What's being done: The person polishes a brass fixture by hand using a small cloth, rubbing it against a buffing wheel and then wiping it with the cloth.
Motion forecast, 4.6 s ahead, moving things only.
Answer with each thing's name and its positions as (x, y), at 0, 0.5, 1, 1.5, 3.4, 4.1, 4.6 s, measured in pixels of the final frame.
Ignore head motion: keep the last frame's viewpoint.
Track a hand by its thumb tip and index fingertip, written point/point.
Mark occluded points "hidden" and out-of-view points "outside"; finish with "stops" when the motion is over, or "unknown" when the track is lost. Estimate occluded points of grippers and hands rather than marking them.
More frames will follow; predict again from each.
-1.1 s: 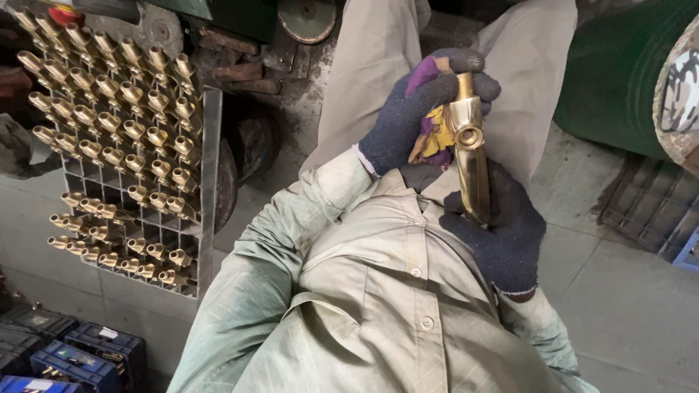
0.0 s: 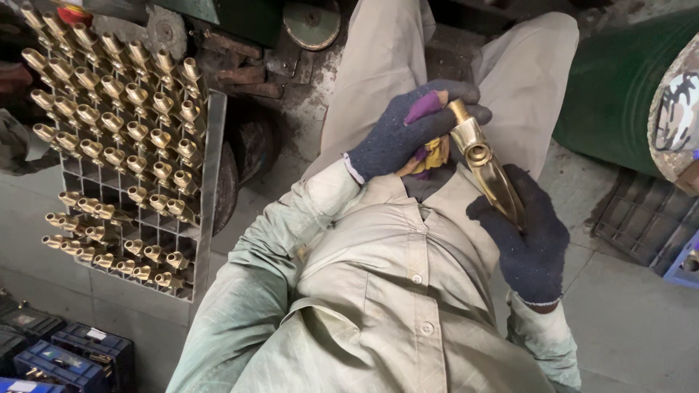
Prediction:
brass faucet fixture: (484, 164) (439, 133) (415, 135) (430, 125) (501, 136) (514, 66) (514, 38)
purple and yellow cloth: (430, 147) (390, 139) (371, 144) (384, 132) (444, 146) (449, 94) (459, 69)
brown polishing compound bar: (690, 178) (690, 178) outside hidden hidden outside outside
left hand: (447, 118)/(469, 97) (399, 97)/(403, 99) (369, 108)/(375, 102) (385, 100)/(396, 100) (449, 118)/(455, 107) (459, 58)/(465, 68) (469, 45)/(478, 32)
right hand: (484, 211)/(508, 171) (553, 196)/(571, 173) outside unknown

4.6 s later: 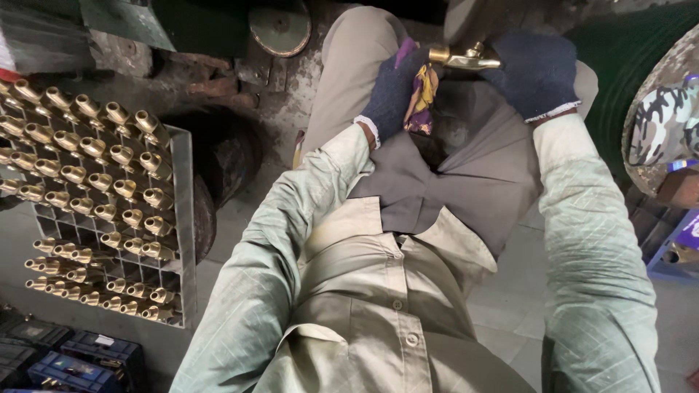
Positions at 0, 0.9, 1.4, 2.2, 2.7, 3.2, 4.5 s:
brass faucet fixture: (475, 59) (471, 64) (474, 65) (469, 206) (451, 228) (454, 230) (476, 61)
purple and yellow cloth: (422, 94) (427, 91) (430, 87) (404, 198) (410, 183) (414, 185) (421, 99)
left hand: (429, 70)/(438, 55) (424, 71)/(434, 45) (431, 61)/(433, 25) (416, 163)/(436, 166) (445, 164)/(454, 169) (449, 164)/(456, 168) (429, 72)/(434, 63)
right hand: (481, 74)/(493, 52) (492, 75)/(510, 58) (500, 77)/(513, 68) (472, 221)/(500, 202) (428, 261)/(471, 225) (428, 265)/(474, 226) (480, 66)/(498, 52)

